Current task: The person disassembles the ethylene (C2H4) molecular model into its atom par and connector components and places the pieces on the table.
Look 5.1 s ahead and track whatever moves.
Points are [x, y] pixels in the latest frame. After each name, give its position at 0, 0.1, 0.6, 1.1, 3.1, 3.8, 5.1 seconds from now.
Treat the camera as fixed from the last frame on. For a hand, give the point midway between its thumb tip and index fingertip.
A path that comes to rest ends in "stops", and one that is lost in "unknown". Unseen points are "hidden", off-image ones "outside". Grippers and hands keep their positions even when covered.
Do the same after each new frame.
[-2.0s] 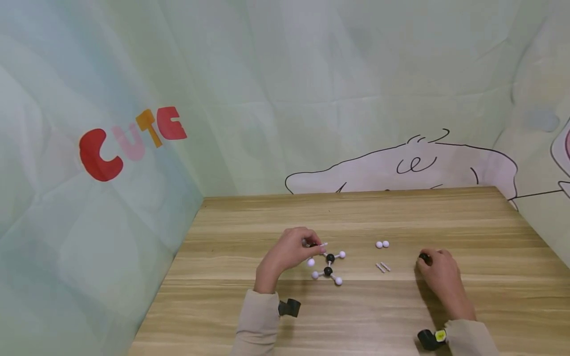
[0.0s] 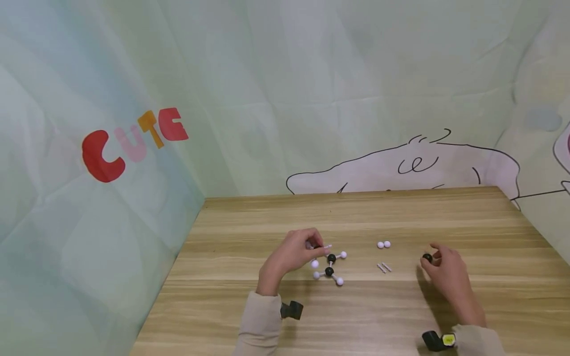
black atom ball: [313, 245] [313, 245] [319, 247] hidden [331, 250] [316, 239] [326, 246]
white atom ball: hidden hidden hidden hidden [325, 239] [305, 230] [333, 233]
white atom ball: [314, 264] [315, 263] [319, 263] [327, 269] hidden hidden [310, 248]
gray connector rod: [326, 247] [327, 247] [333, 248] [344, 255] [359, 257] [383, 259] hidden
gray connector rod: hidden hidden hidden hidden [328, 245] [311, 235] [330, 240]
left hand: [315, 249] [315, 249] [322, 250] [327, 255] [322, 252] [307, 242] [319, 245]
right hand: [414, 251] [413, 249] [393, 240] [347, 247] [352, 257] [374, 260] [367, 270]

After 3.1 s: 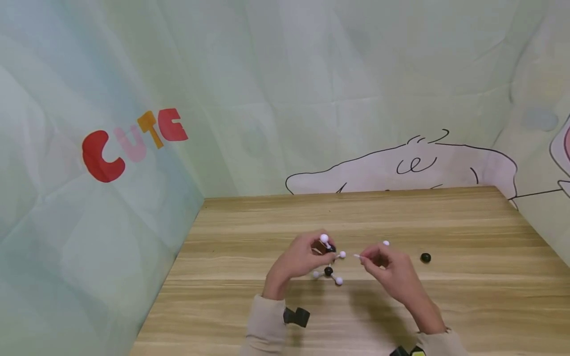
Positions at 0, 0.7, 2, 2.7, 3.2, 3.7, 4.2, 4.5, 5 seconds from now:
black atom ball: [330, 249] [315, 239] [326, 246] [335, 251] [334, 254] [334, 253] [333, 254] [302, 240] [308, 243]
white atom ball: [324, 238] [305, 229] [332, 233] [351, 252] [352, 257] [353, 258] [352, 260] [385, 246] [394, 242]
white atom ball: hidden hidden [310, 248] [322, 245] [325, 247] [326, 246] [325, 247] [293, 235] [300, 238]
gray connector rod: [358, 256] [382, 258] hidden hidden hidden hidden hidden [386, 266] [386, 266]
gray connector rod: [328, 244] [310, 235] [329, 240] [343, 252] [343, 256] [343, 256] [343, 258] [312, 241] [319, 244]
gray connector rod: hidden hidden [317, 247] [329, 249] [329, 251] [330, 251] [330, 252] [298, 239] [305, 242]
left hand: [321, 251] [307, 242] [318, 245] [330, 253] [330, 256] [329, 256] [326, 255] [300, 243] [306, 245]
right hand: [351, 257] [373, 259] [366, 270] [346, 251] [337, 256] [338, 257] [339, 258] [371, 246] [380, 241]

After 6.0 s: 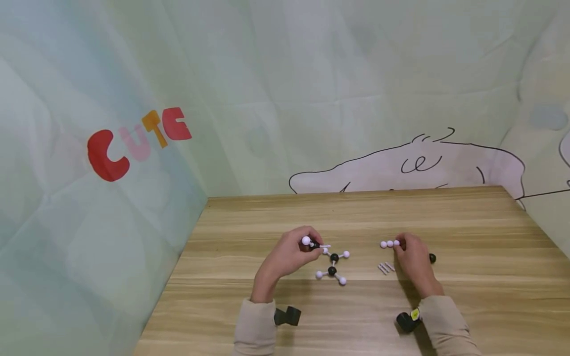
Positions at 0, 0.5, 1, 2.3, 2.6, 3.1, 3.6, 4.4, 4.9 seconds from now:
black atom ball: [314, 245] [315, 245] [316, 245] [323, 245] [330, 248] [333, 251] [333, 252] [306, 240] [310, 242]
white atom ball: [306, 240] [307, 240] [307, 240] [315, 240] [321, 243] [324, 245] [325, 244] [296, 233] [300, 235]
gray connector rod: [325, 246] [326, 246] [326, 246] [334, 244] [339, 248] [341, 253] [341, 256] [390, 254] [392, 263]
gray connector rod: [312, 244] [312, 244] [312, 244] [320, 243] [325, 247] [329, 249] [329, 249] [301, 238] [305, 240]
left hand: [312, 246] [312, 247] [313, 246] [317, 246] [322, 249] [325, 252] [324, 254] [299, 241] [302, 244]
right hand: [384, 241] [383, 241] [383, 240] [362, 233] [338, 243] [332, 252] [332, 255] [381, 254] [380, 261]

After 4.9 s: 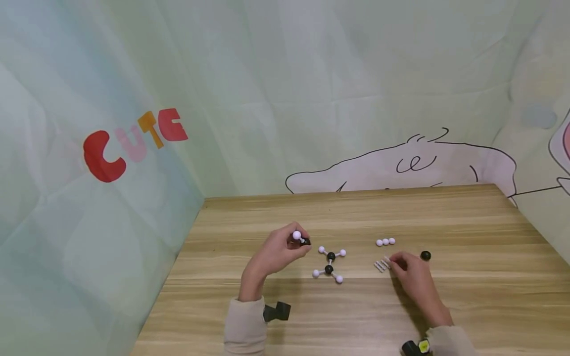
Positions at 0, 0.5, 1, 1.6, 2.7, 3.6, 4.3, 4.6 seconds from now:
black atom ball: [306, 241] [308, 242] [312, 244] [319, 247] [332, 256] [327, 257] [314, 254] [291, 244]
white atom ball: [297, 234] [299, 235] [304, 236] [323, 235] [348, 254] [346, 260] [351, 260] [389, 235]
gray connector rod: [302, 239] [304, 240] [308, 241] [320, 241] [339, 256] [338, 260] [324, 257] [304, 244]
left hand: [299, 244] [301, 244] [304, 246] [312, 245] [330, 258] [325, 260] [311, 259] [294, 248]
right hand: [377, 260] [375, 260] [376, 259] [370, 248] [334, 253] [334, 260] [341, 257] [375, 236]

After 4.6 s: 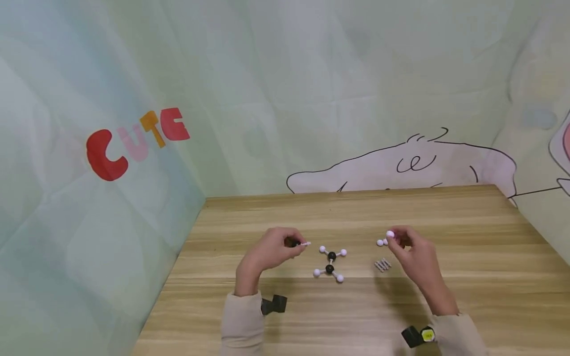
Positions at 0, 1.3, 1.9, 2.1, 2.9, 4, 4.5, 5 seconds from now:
black atom ball: [292, 242] [298, 249] [299, 250] [299, 249] [311, 251] [329, 254] [329, 258] [295, 247]
gray connector rod: [305, 243] [312, 250] [312, 252] [312, 251] [321, 251] [337, 255] [338, 259] [383, 240]
left hand: [295, 247] [302, 252] [302, 252] [302, 252] [308, 252] [323, 256] [323, 262] [291, 249]
right hand: [376, 235] [388, 237] [386, 236] [386, 236] [379, 227] [329, 256] [329, 259] [371, 243]

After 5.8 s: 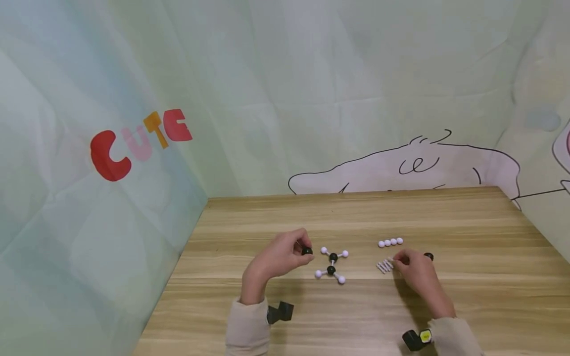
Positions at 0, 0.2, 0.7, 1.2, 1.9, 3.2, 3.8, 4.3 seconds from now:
black atom ball: [306, 251] [308, 251] [309, 253] [317, 253] [371, 255] [409, 254] [420, 257] [420, 257]
left hand: [301, 253] [302, 254] [303, 255] [312, 255] [363, 255] [398, 254] [405, 257] [405, 255]
right hand: [381, 260] [381, 260] [380, 261] [381, 260] [404, 250] [438, 250] [452, 252] [454, 252]

